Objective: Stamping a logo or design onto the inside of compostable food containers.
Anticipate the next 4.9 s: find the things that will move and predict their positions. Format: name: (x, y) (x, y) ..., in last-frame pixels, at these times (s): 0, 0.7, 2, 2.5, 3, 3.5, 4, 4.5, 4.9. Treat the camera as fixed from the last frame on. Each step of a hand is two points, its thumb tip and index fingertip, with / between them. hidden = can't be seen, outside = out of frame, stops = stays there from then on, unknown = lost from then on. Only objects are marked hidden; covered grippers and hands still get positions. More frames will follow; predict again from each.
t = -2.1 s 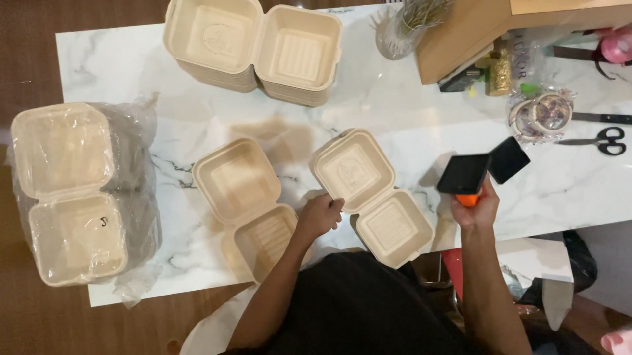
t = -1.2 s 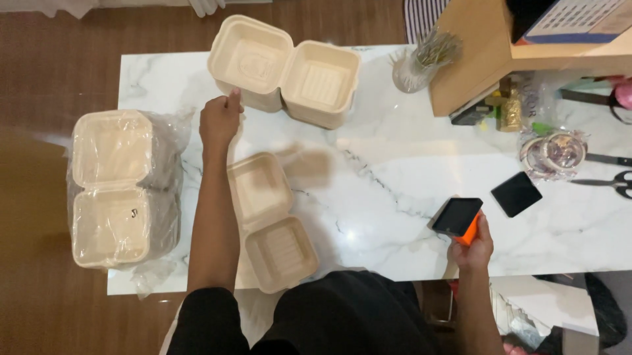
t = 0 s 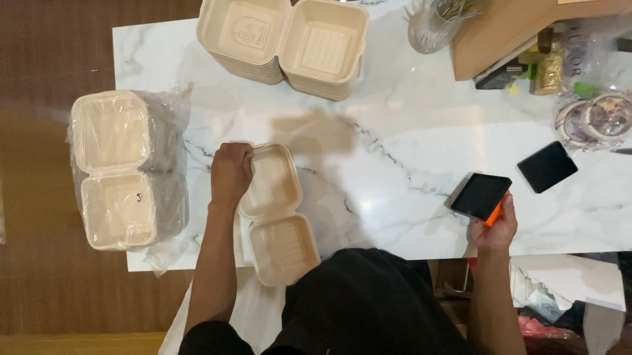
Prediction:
orange and black stamp: (483, 199) (483, 199) (487, 194) (489, 195) (487, 193) (528, 179) (391, 151) (380, 155) (381, 156)
beige clamshell container: (274, 215) (268, 222) (290, 212) (303, 205) (256, 201) (407, 180) (404, 189) (409, 189) (409, 191)
left hand: (253, 152)/(253, 152) (235, 207)/(231, 203) (249, 202)/(255, 199) (263, 198)/(267, 192) (225, 187)/(228, 177) (382, 175)/(366, 168) (352, 159)/(339, 133) (357, 158)/(352, 134) (364, 151)/(361, 134)
right hand: (511, 197)/(504, 187) (513, 197)/(504, 185) (516, 192)/(503, 181) (518, 194)/(505, 180) (517, 192)/(503, 178) (551, 173)/(539, 163) (390, 157)/(395, 123) (380, 162)/(381, 131) (379, 154)/(385, 128)

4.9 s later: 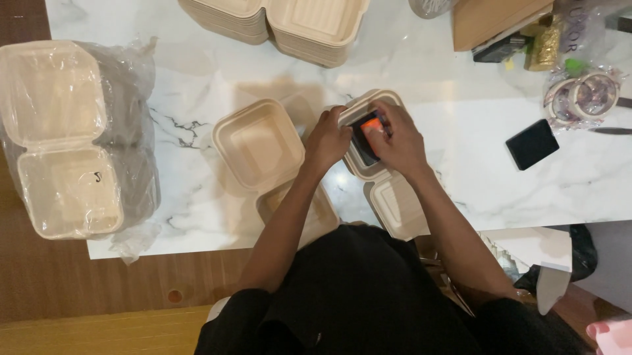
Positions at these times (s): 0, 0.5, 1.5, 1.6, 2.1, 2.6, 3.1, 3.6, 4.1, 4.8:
orange and black stamp: (368, 134) (362, 129) (361, 132) (359, 133) (358, 131) (360, 134) (486, 145) (471, 171) stops
beige clamshell container: (390, 170) (392, 174) (391, 173) (392, 175) (393, 178) (388, 171) (374, 133) outside outside outside
left hand: (348, 127)/(345, 108) (346, 131)/(342, 122) (346, 136)/(345, 126) (344, 138)/(346, 127) (346, 140)/(349, 126) (344, 148)/(342, 146) (306, 102)/(319, 116) outside/(226, 12) (262, 63)/(245, 30) (233, 124)/(236, 111)
right hand: (366, 132)/(374, 104) (345, 126)/(355, 84) (351, 141)/(350, 92) (350, 140)/(350, 94) (359, 141)/(351, 93) (356, 133)/(357, 87) (514, 140)/(504, 130) (499, 168)/(492, 153) stops

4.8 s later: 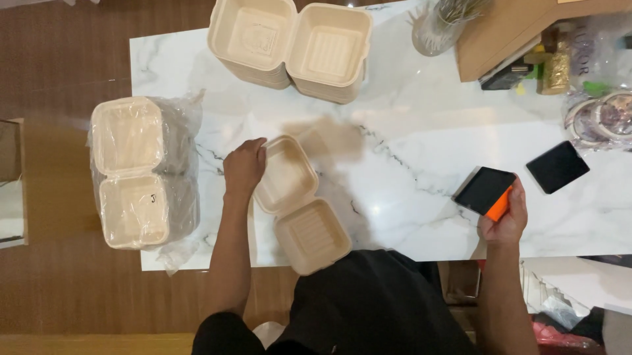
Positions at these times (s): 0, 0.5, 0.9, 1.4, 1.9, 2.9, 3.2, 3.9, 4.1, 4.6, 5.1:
orange and black stamp: (487, 193) (496, 192) (418, 166) (362, 165) (360, 164) (351, 159) (353, 163) hidden hidden hidden (378, 156)
beige clamshell container: (298, 205) (301, 203) (378, 194) (387, 195) (393, 199) (393, 202) (388, 203) (389, 205) (390, 209) (391, 205) (379, 190)
left hand: (261, 151)/(263, 141) (262, 151)/(254, 153) (342, 140)/(339, 139) (344, 141)/(349, 146) (352, 159)/(349, 143) (339, 169)/(342, 158) (340, 165)/(340, 158) (341, 162)/(340, 162) (344, 165)/(340, 166) (347, 164)/(341, 166) (326, 150)/(327, 153)
right hand: (518, 189)/(511, 174) (521, 185)/(507, 178) (428, 155)/(435, 130) (357, 167)/(362, 144) (360, 164)/(360, 145) (338, 156)/(352, 121) (349, 172)/(347, 130) (357, 173)/(346, 131) (357, 173)/(347, 130) (355, 173)/(349, 127) (392, 150)/(417, 99)

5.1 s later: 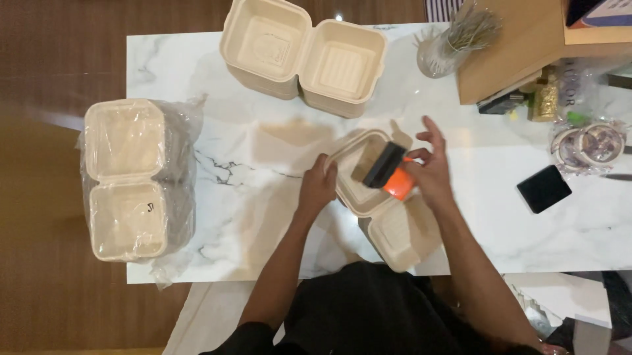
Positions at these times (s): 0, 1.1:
orange and black stamp: (390, 172) (524, 191)
beige clamshell container: (385, 204) (271, 54)
left hand: (335, 163)/(333, 166) (201, 67)/(194, 49)
right hand: (404, 166)/(430, 119) (527, 187)/(556, 183)

